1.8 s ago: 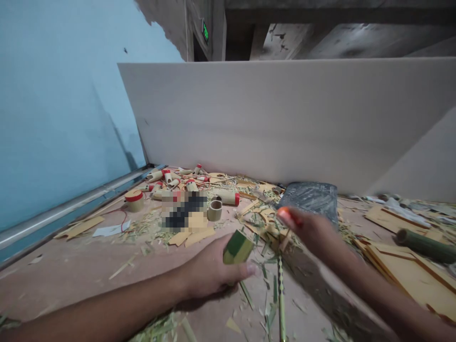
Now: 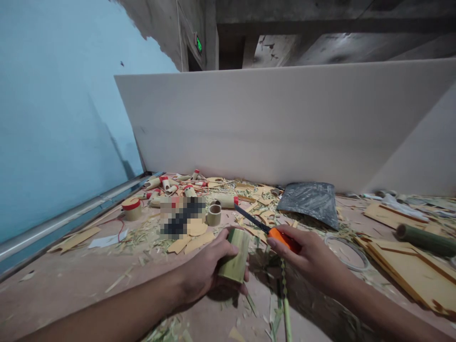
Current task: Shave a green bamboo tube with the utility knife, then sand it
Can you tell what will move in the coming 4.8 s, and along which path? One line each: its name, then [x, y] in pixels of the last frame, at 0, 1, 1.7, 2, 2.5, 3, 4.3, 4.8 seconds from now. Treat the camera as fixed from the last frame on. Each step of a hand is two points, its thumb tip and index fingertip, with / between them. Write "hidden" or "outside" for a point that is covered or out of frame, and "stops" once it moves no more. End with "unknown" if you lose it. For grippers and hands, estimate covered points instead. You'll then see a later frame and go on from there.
short green bamboo tube: [234, 256] [237, 257] [237, 251] [238, 250] [249, 245] [249, 255] [238, 250] [234, 257]
orange utility knife: [274, 234] [277, 229] [277, 226] [276, 227] [275, 237] [275, 240] [264, 259] [262, 251]
left hand: [240, 249]/[243, 232] [243, 248]/[243, 237] [243, 266]/[241, 228] [246, 255]/[240, 227] [248, 236]/[238, 217] [254, 253]/[241, 245] [265, 265]/[257, 260] [260, 249]/[247, 258]
right hand: [268, 238]/[276, 251] [272, 233]/[280, 247] [271, 230]/[280, 242] [271, 232]/[277, 243] [263, 248]/[269, 255] [263, 261]/[270, 260] [259, 270]/[255, 267] [263, 256]/[259, 243]

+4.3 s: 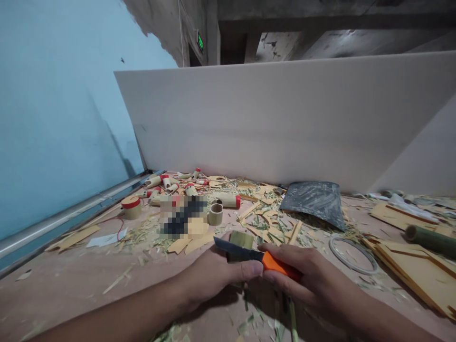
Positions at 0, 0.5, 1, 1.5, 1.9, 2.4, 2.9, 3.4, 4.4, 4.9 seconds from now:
short green bamboo tube: [240, 251] [236, 258] [238, 254] [239, 253] [240, 258] [241, 252] [240, 240] [243, 238] [243, 237] [246, 233]
orange utility knife: [267, 260] [265, 252] [275, 236] [265, 267] [276, 231] [279, 233] [280, 233] [281, 234] [288, 223] [268, 249]
left hand: [270, 268]/[260, 262] [264, 250]/[250, 259] [264, 259]/[250, 248] [271, 277]/[255, 251] [266, 258]/[251, 250] [240, 224]/[251, 278] [250, 238]/[251, 246] [247, 223]/[250, 255] [264, 243]/[254, 241] [267, 244]/[257, 244]
right hand: [263, 272]/[258, 268] [266, 257]/[262, 244] [271, 243]/[279, 255] [262, 283]/[254, 265] [272, 235]/[283, 246] [272, 236]/[281, 250] [273, 237]/[280, 253] [274, 239]/[282, 254] [283, 225]/[287, 231] [263, 254]/[264, 255]

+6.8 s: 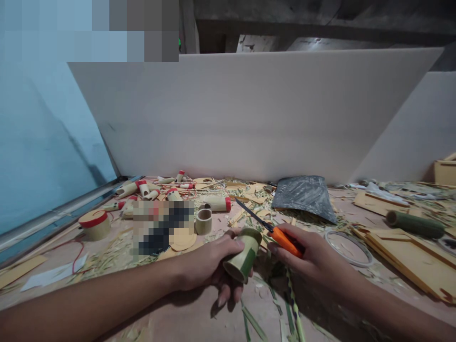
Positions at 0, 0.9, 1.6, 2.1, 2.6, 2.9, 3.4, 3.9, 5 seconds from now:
short green bamboo tube: [242, 254] [253, 238] [256, 256] [256, 263] [259, 261] [260, 262] [262, 257] [266, 240] [267, 243]
orange utility knife: [278, 235] [285, 226] [287, 232] [287, 234] [288, 229] [287, 229] [289, 229] [295, 219] [295, 221]
left hand: [246, 243]/[254, 259] [261, 254]/[245, 225] [248, 255]/[231, 265] [230, 263]/[238, 271] [238, 253]/[247, 255] [244, 258]/[246, 263] [244, 262]/[247, 267] [246, 267]/[243, 277] [243, 256]/[249, 262]
right hand: [273, 246]/[277, 252] [273, 230]/[277, 246] [271, 246]/[273, 251] [269, 250]/[273, 253] [272, 247]/[276, 250] [271, 247]/[277, 251] [273, 244]/[276, 248] [278, 227]/[284, 231] [279, 228]/[287, 234]

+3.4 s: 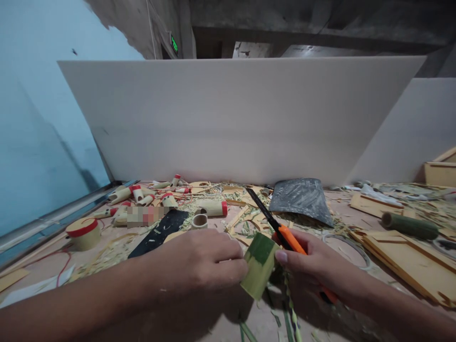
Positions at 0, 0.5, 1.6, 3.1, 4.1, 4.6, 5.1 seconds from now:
short green bamboo tube: [259, 265] [262, 247] [264, 250] [264, 255] [260, 276] [241, 262] [232, 251]
orange utility knife: [286, 235] [292, 224] [292, 225] [293, 227] [290, 234] [282, 240] [269, 260]
left hand: [240, 271]/[243, 276] [241, 277]/[239, 287] [239, 264]/[246, 270] [222, 295]/[237, 285] [276, 310]/[268, 250] [262, 279]/[256, 263] [265, 270]/[257, 265]
right hand: [270, 251]/[273, 254] [275, 232]/[281, 236] [276, 234]/[284, 240] [276, 236]/[289, 243] [276, 254]/[278, 253] [266, 249]/[270, 255] [261, 276]/[259, 269]

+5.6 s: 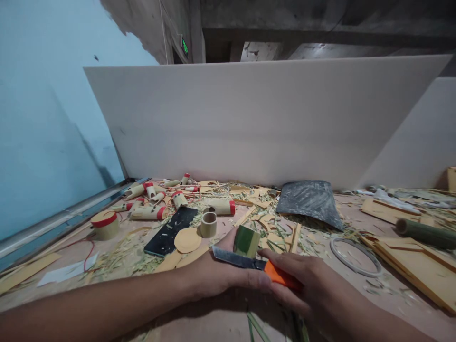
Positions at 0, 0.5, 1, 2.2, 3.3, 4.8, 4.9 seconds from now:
orange utility knife: [269, 270] [281, 230] [275, 251] [268, 262] [276, 248] [269, 263] [268, 263]
left hand: [278, 285]/[269, 252] [270, 255]/[255, 242] [273, 267]/[259, 255] [272, 271]/[261, 250] [270, 265]/[257, 252] [274, 273]/[267, 248] [276, 271]/[267, 245]
right hand: [264, 286]/[253, 262] [275, 231]/[286, 241] [273, 261]/[261, 242] [265, 273]/[260, 265] [273, 258]/[281, 265] [266, 272]/[269, 276] [265, 277]/[262, 273]

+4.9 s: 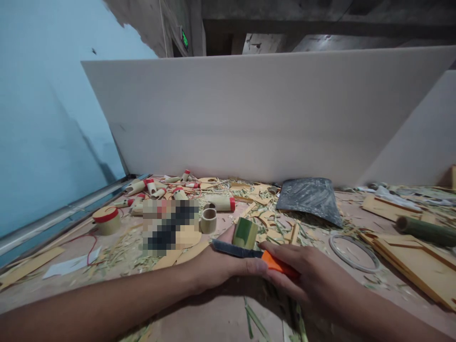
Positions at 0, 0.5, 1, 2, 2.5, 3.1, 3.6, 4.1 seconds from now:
short green bamboo tube: [244, 239] [244, 242] [243, 243] [247, 242] [245, 243] [244, 244] [245, 251] [246, 243]
orange utility knife: [267, 258] [287, 219] [278, 241] [273, 252] [279, 241] [283, 223] [282, 233] [270, 253]
left hand: [274, 267]/[267, 241] [268, 252]/[254, 241] [270, 257]/[258, 245] [276, 252]/[259, 254] [274, 251]/[257, 246] [267, 238]/[254, 244] [264, 240]/[256, 245] [284, 261]/[271, 247]
right hand: [264, 272]/[261, 268] [282, 220]/[289, 232] [275, 251]/[265, 240] [272, 264]/[262, 243] [277, 248]/[266, 232] [281, 226]/[282, 224] [282, 244]/[276, 238] [269, 267]/[260, 257]

